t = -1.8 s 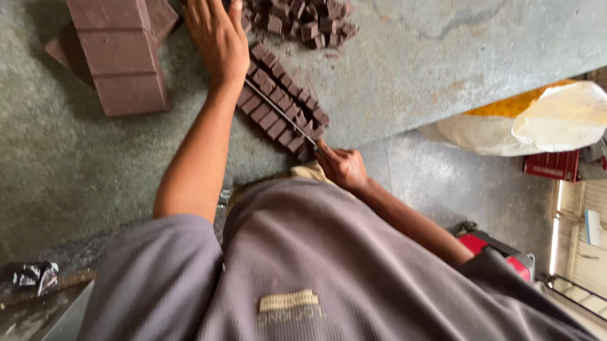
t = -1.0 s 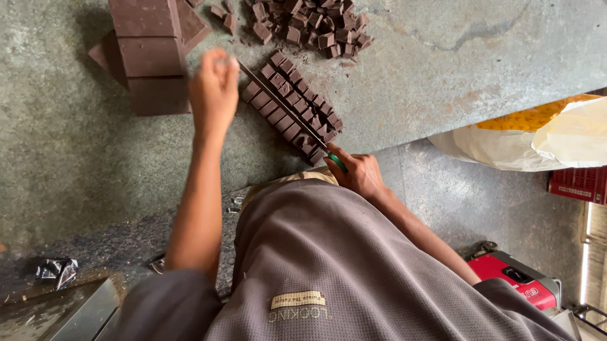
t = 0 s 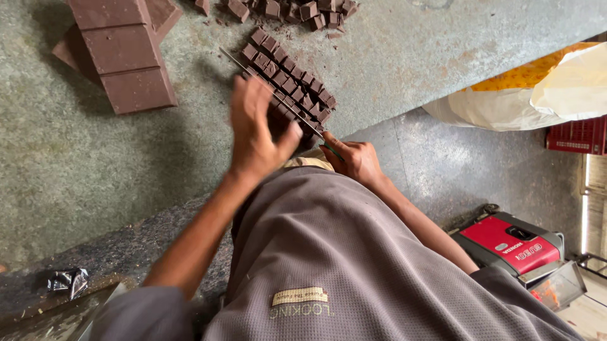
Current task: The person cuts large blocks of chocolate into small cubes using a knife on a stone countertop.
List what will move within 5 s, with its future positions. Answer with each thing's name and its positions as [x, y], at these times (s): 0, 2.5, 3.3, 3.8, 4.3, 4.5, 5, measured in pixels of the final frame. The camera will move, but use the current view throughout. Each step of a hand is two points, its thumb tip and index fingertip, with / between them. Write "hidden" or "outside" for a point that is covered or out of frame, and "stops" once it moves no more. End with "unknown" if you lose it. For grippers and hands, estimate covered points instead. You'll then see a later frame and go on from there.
long knife with green handle: [281, 101] [276, 93] [273, 94] [269, 92] [268, 91] [266, 94] [271, 84]
right hand: [324, 152]/[323, 132] [317, 134]/[314, 116] [312, 136]/[309, 113] [310, 135]/[309, 116] [307, 139]/[307, 120] [305, 138]/[306, 120] [320, 136]/[323, 124]

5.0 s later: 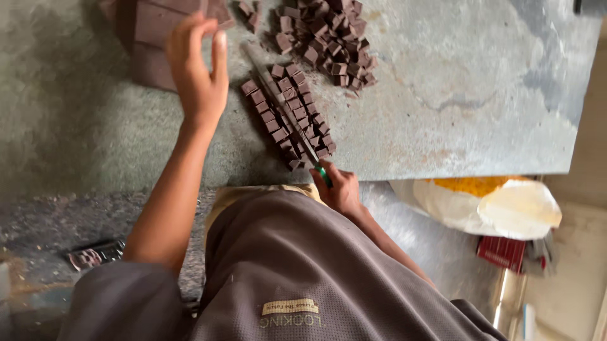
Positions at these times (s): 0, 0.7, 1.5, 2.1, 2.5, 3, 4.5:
long knife with green handle: [287, 112] [308, 98] [407, 56] [298, 118] [344, 51] [323, 88] [320, 92]
diced chocolate slab: [288, 116] [295, 71] hidden hidden hidden hidden hidden
large chocolate block: [163, 43] [163, 43] [163, 43] [175, 25] [173, 21] [244, 123] [262, 149]
pile of chocolate cubes: [327, 40] [327, 40] [375, 45] [346, 60] stops
left hand: [221, 40]/[215, 31] [271, 110]/[246, 86] [345, 71]/[319, 15] [211, 86]/[141, 44] [203, 76]/[119, 29] [244, 165]/[207, 125] [243, 165]/[238, 147]
right hand: [315, 172]/[320, 162] [355, 122]/[351, 110] [401, 109]/[398, 103] [340, 146]/[338, 135] [364, 114]/[366, 103] [345, 146]/[348, 137] [314, 166]/[322, 151]

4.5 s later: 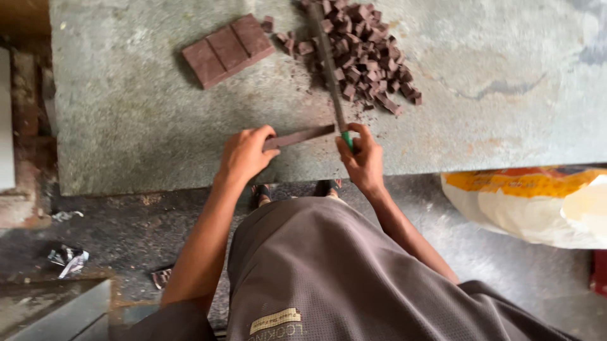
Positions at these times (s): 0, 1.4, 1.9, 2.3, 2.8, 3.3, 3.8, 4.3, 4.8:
long knife with green handle: [330, 76] [284, 77] [284, 80] [282, 83] [275, 82] [274, 75] [256, 53] [264, 73] [308, 72]
large chocolate block: [292, 138] [274, 122] [280, 122] [279, 124] [275, 128] [264, 116] [265, 109] [271, 115] [242, 120]
left hand: [277, 151]/[271, 136] [287, 124]/[274, 123] [283, 124]/[275, 125] [280, 123]/[273, 124] [285, 123]/[273, 124] [279, 112]/[266, 107] [281, 117]/[267, 113] [281, 115]/[267, 116] [255, 106]/[239, 100]
right hand: [336, 141]/[343, 129] [316, 135]/[327, 133] [315, 133]/[323, 132] [309, 132]/[317, 132] [305, 130]/[313, 126] [301, 121]/[310, 119] [299, 115]/[310, 110] [301, 118]/[312, 114] [330, 125]/[341, 126]

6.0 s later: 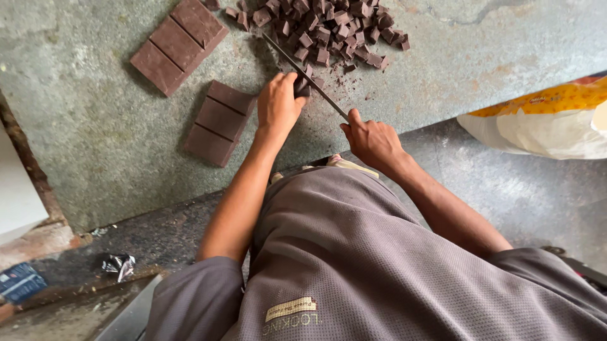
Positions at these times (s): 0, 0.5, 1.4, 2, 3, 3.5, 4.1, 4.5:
long knife with green handle: [309, 81] [303, 81] [288, 66] [334, 111] [330, 85] [329, 91] [323, 80] [327, 79]
small chocolate chunks: [302, 87] [301, 89] [302, 90] [303, 85] [327, 91] [325, 90] [327, 92] [320, 91]
left hand: [301, 99]/[292, 81] [302, 95]/[297, 85] [303, 96]/[293, 85] [305, 91]/[294, 90] [327, 94]/[325, 86] [322, 92]/[321, 89] [321, 85]/[321, 88] [306, 63]/[306, 63]
right hand: [343, 125]/[355, 121] [336, 133]/[348, 126] [324, 121]/[334, 116] [362, 157]/[373, 152] [369, 130]/[379, 125] [372, 133]/[380, 129] [366, 122]/[376, 115] [366, 120]/[376, 110]

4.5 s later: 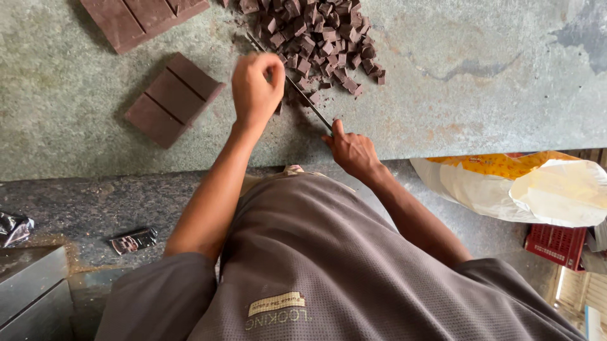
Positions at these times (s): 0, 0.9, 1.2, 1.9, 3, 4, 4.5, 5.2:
long knife with green handle: [296, 87] [298, 89] [302, 87] [304, 89] [300, 81] [264, 64] [243, 81] [246, 89]
large chocolate block: [174, 100] [174, 100] [174, 100] [174, 100] [174, 100] [181, 91] [220, 100] [216, 108]
left hand: [278, 65]/[278, 65] [283, 21]/outside [287, 11]/outside [286, 20]/outside [269, 7]/outside [201, 121]/[155, 58] [236, 129]/[206, 62] [221, 52]/[197, 30]
right hand: [324, 138]/[336, 131] [328, 125]/[335, 125] [334, 125]/[336, 119] [340, 123]/[337, 110] [337, 121]/[336, 107] [300, 126]/[304, 109] [275, 137]/[282, 114] [280, 139]/[281, 119]

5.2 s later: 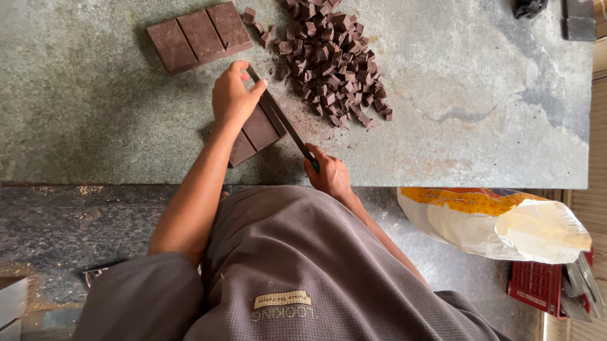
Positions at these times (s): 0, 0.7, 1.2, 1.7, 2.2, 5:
left hand: [264, 83]/[245, 65] [258, 79]/[246, 69] [254, 79]/[246, 72] [261, 74]/[252, 66] [270, 34]/[247, 7] [269, 40]/[257, 21]

